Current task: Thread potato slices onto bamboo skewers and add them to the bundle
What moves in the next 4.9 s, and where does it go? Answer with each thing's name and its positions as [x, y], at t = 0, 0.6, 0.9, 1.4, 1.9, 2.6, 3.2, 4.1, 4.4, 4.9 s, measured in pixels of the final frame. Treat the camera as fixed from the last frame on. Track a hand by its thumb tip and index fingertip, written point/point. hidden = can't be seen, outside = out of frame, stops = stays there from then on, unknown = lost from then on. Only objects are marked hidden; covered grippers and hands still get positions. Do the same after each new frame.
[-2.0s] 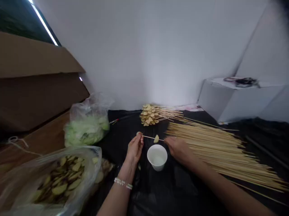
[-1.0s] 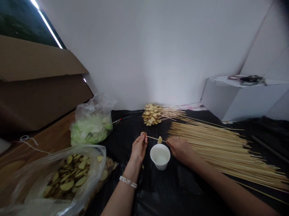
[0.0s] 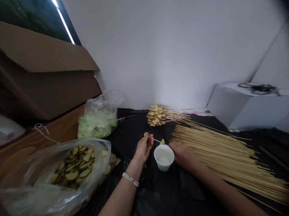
round potato slice: [146, 134] [146, 134] [146, 134] [146, 134] [147, 134] [147, 134] [146, 134] [147, 133] [147, 133] [154, 136]
left hand: [148, 134]/[152, 135] [148, 134]/[151, 135] [148, 134]/[152, 135] [148, 134]/[152, 135] [149, 134]/[153, 135] [149, 134]/[152, 134] [148, 134]/[150, 133] [148, 134]/[149, 133] [149, 134]/[150, 133] [157, 136]/[157, 136]

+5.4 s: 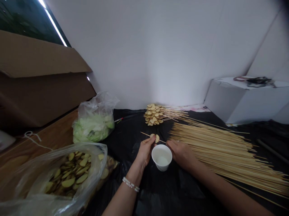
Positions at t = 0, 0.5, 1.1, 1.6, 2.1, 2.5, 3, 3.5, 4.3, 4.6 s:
left hand: [156, 136]/[158, 141] [148, 143]/[148, 130] [147, 135]/[151, 133] [149, 135]/[150, 133] [148, 134]/[151, 134] [150, 135]/[151, 135] [153, 138]/[152, 135] [152, 137]/[152, 135] [154, 140]/[153, 135] [154, 140]/[154, 135]

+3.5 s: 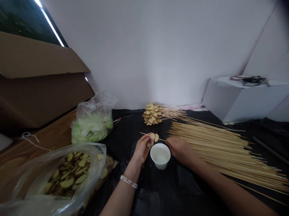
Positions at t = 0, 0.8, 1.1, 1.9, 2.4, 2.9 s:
left hand: [151, 136]/[151, 134] [152, 139]/[152, 134] [153, 139]/[152, 135] [153, 140]/[153, 135] [148, 135]/[150, 133] [136, 133]/[139, 129]

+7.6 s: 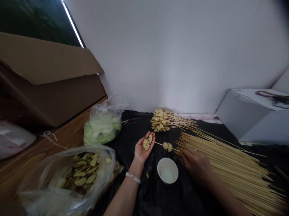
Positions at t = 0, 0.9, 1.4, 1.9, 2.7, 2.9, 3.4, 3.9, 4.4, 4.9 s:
bamboo skewer: [172, 149] [176, 139] [159, 139] [159, 138] [158, 134] [158, 135] [169, 145] [169, 148] stops
half-moon potato slice: [170, 147] [175, 138] hidden hidden hidden hidden [167, 144] [167, 146] stops
round potato slice: [165, 146] [172, 134] [154, 135] [154, 135] [151, 130] [155, 133] [163, 140] [162, 144] stops
handful of potato slices: [148, 142] [152, 144] [153, 146] [155, 147] [153, 150] [153, 148] [148, 146] stops
pale round potato slice: hidden hidden hidden [158, 141] [159, 141] [157, 140] [149, 136] stops
left hand: [145, 138]/[149, 131] [149, 139]/[155, 133] [151, 140]/[156, 134] [155, 141]/[158, 138] [156, 139]/[158, 141] [157, 140]/[157, 140] [148, 136]/[148, 136] [146, 135]/[147, 135] [147, 135]/[147, 135] [149, 135]/[148, 135]
right hand: [181, 153]/[182, 155] [178, 148]/[178, 151] [159, 142]/[160, 145] [162, 142]/[161, 144] [161, 140]/[162, 142] [163, 139]/[164, 142] [178, 152]/[173, 148] [179, 155]/[173, 150] [179, 155]/[173, 151] [180, 157]/[173, 151]

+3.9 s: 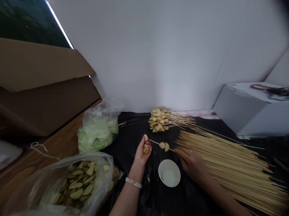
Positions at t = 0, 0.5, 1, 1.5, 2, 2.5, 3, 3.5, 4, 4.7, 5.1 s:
handful of potato slices: [146, 149] [146, 149] [148, 149] [149, 149] [149, 149] [154, 151] [150, 149] [150, 149] stops
pale round potato slice: [146, 137] [147, 137] [148, 137] [150, 138] [150, 138] [157, 141] [152, 139] [151, 138] [148, 137] stops
left hand: [144, 137]/[145, 137] [146, 137]/[145, 137] [147, 137]/[147, 137] [150, 137]/[150, 138] [150, 138]/[150, 138] [157, 141]/[157, 142] [151, 138]/[151, 137] [151, 139]/[150, 136] [149, 138]/[148, 136] stops

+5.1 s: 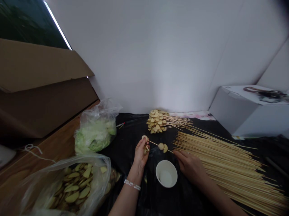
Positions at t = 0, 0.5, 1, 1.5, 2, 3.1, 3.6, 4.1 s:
handful of potato slices: [146, 149] [147, 150] [148, 151] [148, 152] [149, 152] [153, 154] [154, 154] hidden
pale round potato slice: [144, 139] [145, 139] [147, 139] [148, 139] [149, 140] [155, 142] [155, 142] [158, 143]
left hand: [146, 138]/[146, 139] [148, 139]/[147, 139] [150, 139]/[148, 140] [151, 140]/[150, 141] [152, 140]/[151, 141] [158, 143]/[158, 143] [158, 143]/[158, 143] [162, 145]/[162, 145]
right hand: [179, 157]/[173, 153] [179, 158]/[172, 154] [180, 158]/[175, 159] [177, 157]/[176, 161] [176, 156]/[175, 161] [174, 155]/[174, 161] [175, 154]/[174, 159] [174, 155]/[173, 161]

